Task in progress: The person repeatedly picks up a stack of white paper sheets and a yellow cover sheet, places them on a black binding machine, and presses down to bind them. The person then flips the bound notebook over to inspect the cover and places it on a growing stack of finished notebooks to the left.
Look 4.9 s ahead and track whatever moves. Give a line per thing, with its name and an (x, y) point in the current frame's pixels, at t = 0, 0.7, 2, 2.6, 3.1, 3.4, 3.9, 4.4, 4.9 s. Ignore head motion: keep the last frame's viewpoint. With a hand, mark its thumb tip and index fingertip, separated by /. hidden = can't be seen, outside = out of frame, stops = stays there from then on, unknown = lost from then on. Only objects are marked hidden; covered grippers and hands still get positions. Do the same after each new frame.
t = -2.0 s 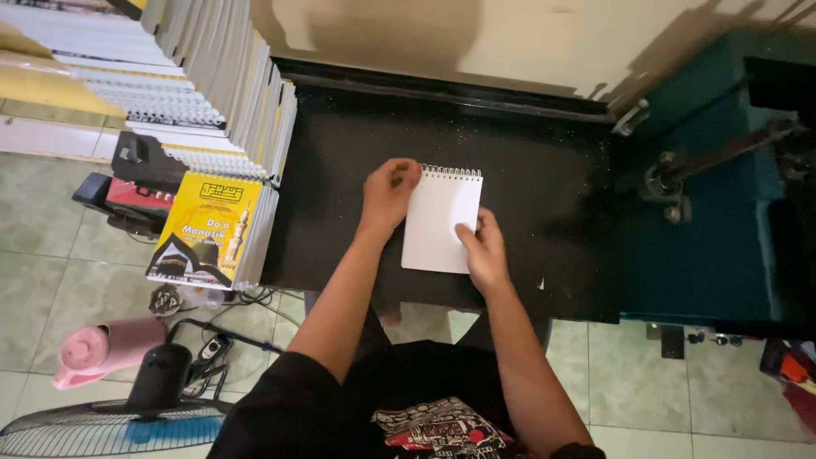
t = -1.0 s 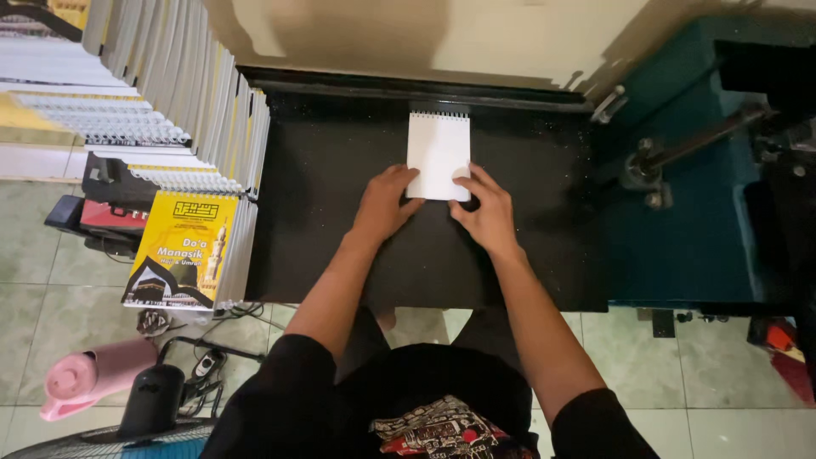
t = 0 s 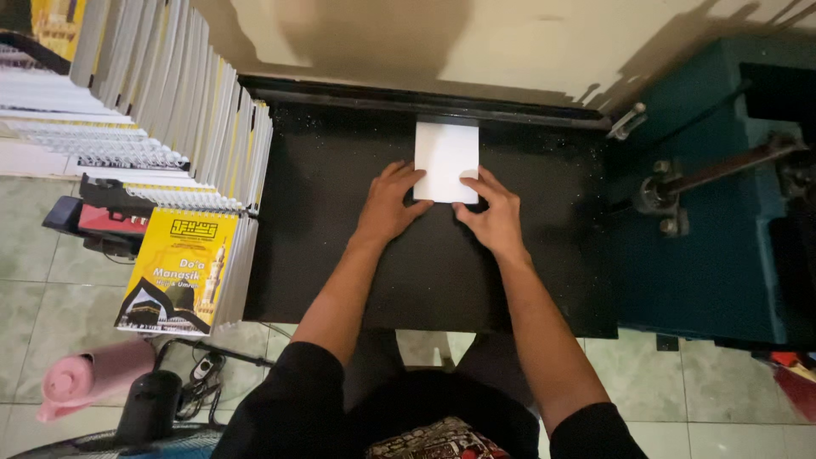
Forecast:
spiral notebook with yellow cover: (446, 161) (447, 162) (485, 258) (493, 266) (474, 301) (470, 330) (439, 295) (433, 257) (407, 251)
left hand: (431, 208)/(425, 179) (431, 211)/(427, 182) (454, 317)/(470, 275) (446, 323)/(468, 278) (402, 228)/(384, 185) (471, 318)/(473, 262) (423, 292)/(419, 257) (429, 268)/(423, 247) (405, 272)/(362, 251)
right hand: (456, 211)/(464, 186) (457, 213)/(464, 186) (463, 302)/(495, 224) (467, 313)/(503, 228) (481, 344)/(453, 273) (490, 372)/(446, 291) (470, 321)/(462, 296) (438, 265)/(462, 228) (413, 266)/(423, 247)

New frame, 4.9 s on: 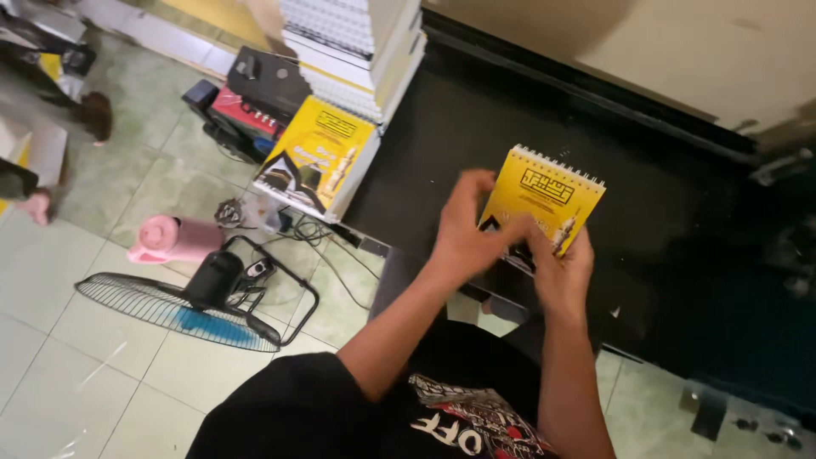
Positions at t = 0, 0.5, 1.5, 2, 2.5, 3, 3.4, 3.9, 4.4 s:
spiral notebook with yellow cover: (539, 210) (384, 181) (322, 151) stops
left hand: (533, 227)/(494, 197) (418, 230)/(371, 175) (369, 178)/(316, 138) (382, 182)/(336, 140) (802, 413)/(784, 375) outside unknown
right hand: (525, 232)/(541, 218) (477, 260)/(485, 228) (505, 252)/(510, 244) (522, 263)/(523, 255) outside unknown

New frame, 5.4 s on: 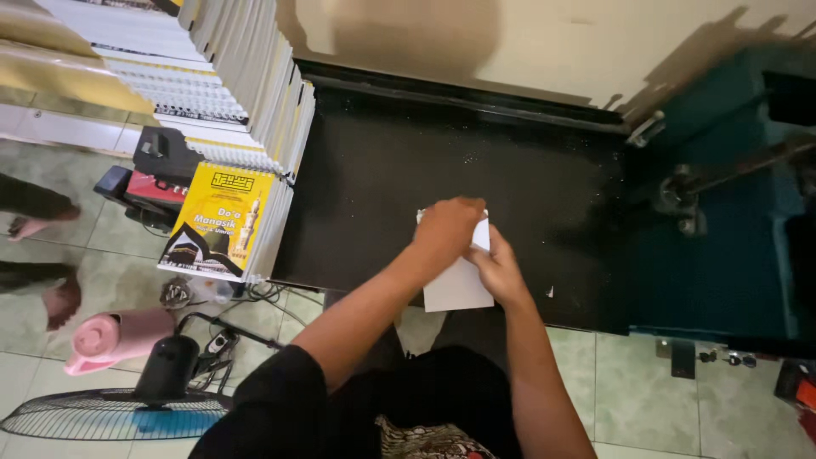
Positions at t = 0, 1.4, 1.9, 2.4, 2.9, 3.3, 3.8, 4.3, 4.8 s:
spiral notebook with yellow cover: (455, 259) (460, 264) (457, 264) (452, 250) (459, 191) (459, 176) (463, 152) stops
left hand: (474, 226)/(477, 226) (440, 242)/(449, 231) (493, 229)/(495, 219) (492, 209)/(492, 208) (448, 254)/(435, 195) (442, 224)/(444, 196) (450, 194)/(450, 169) (446, 198)/(445, 173) (451, 207)/(448, 164)
right hand: (465, 262)/(464, 237) (468, 259)/(471, 242) (463, 261)/(469, 245) (474, 269)/(478, 252) (457, 240)/(503, 194) (465, 227)/(472, 208) (471, 198)/(475, 181) (471, 201)/(477, 185) (465, 211)/(489, 172)

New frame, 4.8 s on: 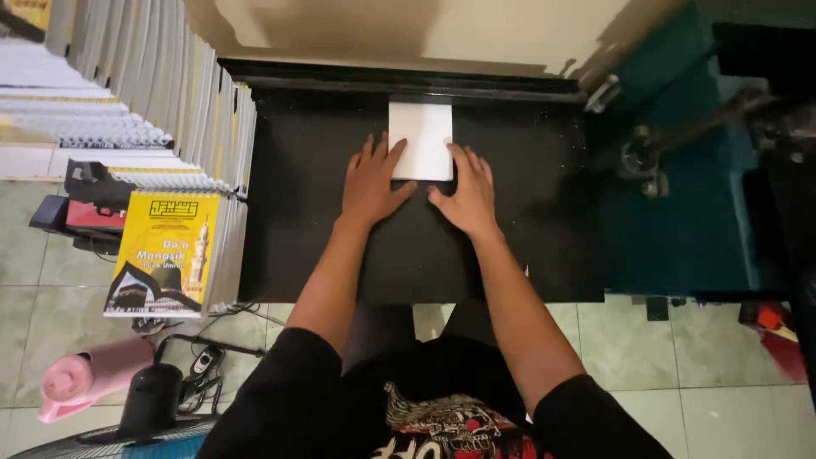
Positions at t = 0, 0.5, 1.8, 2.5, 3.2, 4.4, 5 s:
spiral notebook with yellow cover: (420, 139) (458, 206) (515, 280) (450, 295) (411, 233) (404, 234) (329, 261)
left hand: (415, 194)/(406, 149) (437, 273)/(459, 236) (424, 287)/(420, 254) (429, 300)/(428, 257) (410, 230)/(388, 193) (392, 215)/(371, 200) (383, 292)/(325, 246)
right hand: (430, 196)/(450, 152) (478, 236)/(471, 208) (508, 324)/(486, 251) (487, 363)/(421, 278) (427, 232)/(439, 205) (423, 241)/(427, 227) (389, 305)/(388, 270)

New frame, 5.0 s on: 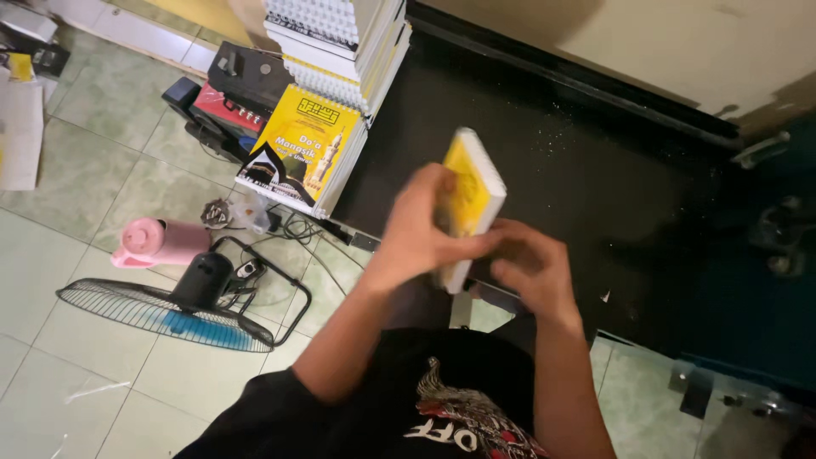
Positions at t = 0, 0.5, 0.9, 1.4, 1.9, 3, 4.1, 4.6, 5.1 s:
spiral notebook with yellow cover: (469, 204) (308, 139) (306, 133) (306, 135) (303, 146) stops
left hand: (503, 253)/(456, 193) (357, 159)/(289, 115) (358, 157)/(286, 115) (357, 153)/(285, 114) (476, 248)/(461, 205) (515, 240)/(493, 198) unknown
right hand: (485, 272)/(494, 241) (504, 241)/(507, 232) (505, 242)/(508, 234) (499, 246)/(504, 235) (500, 248)/(503, 238) (517, 240)/(516, 225) unknown

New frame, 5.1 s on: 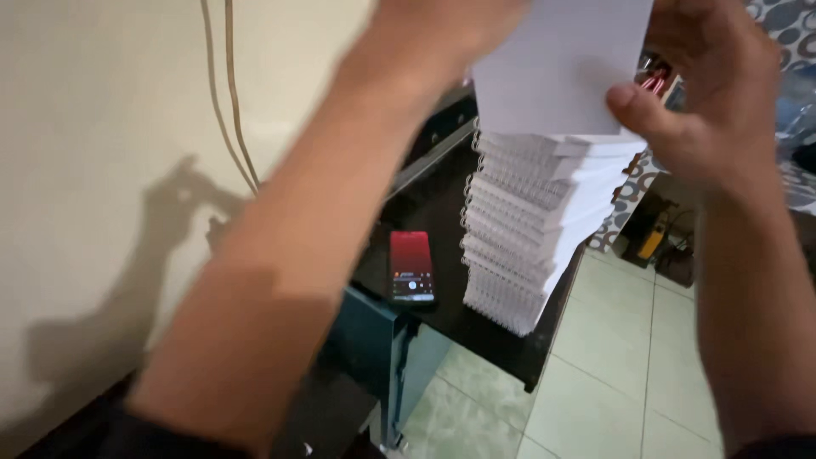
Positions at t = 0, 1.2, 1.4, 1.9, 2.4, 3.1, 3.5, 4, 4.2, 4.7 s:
white spiral notebook: (561, 57) outside outside outside outside outside outside outside outside (133, 452)
left hand: outside/(489, 21) outside outside outside outside outside outside outside outside outside
right hand: (599, 98)/(635, 11) outside outside outside outside outside outside outside outside outside/(169, 449)

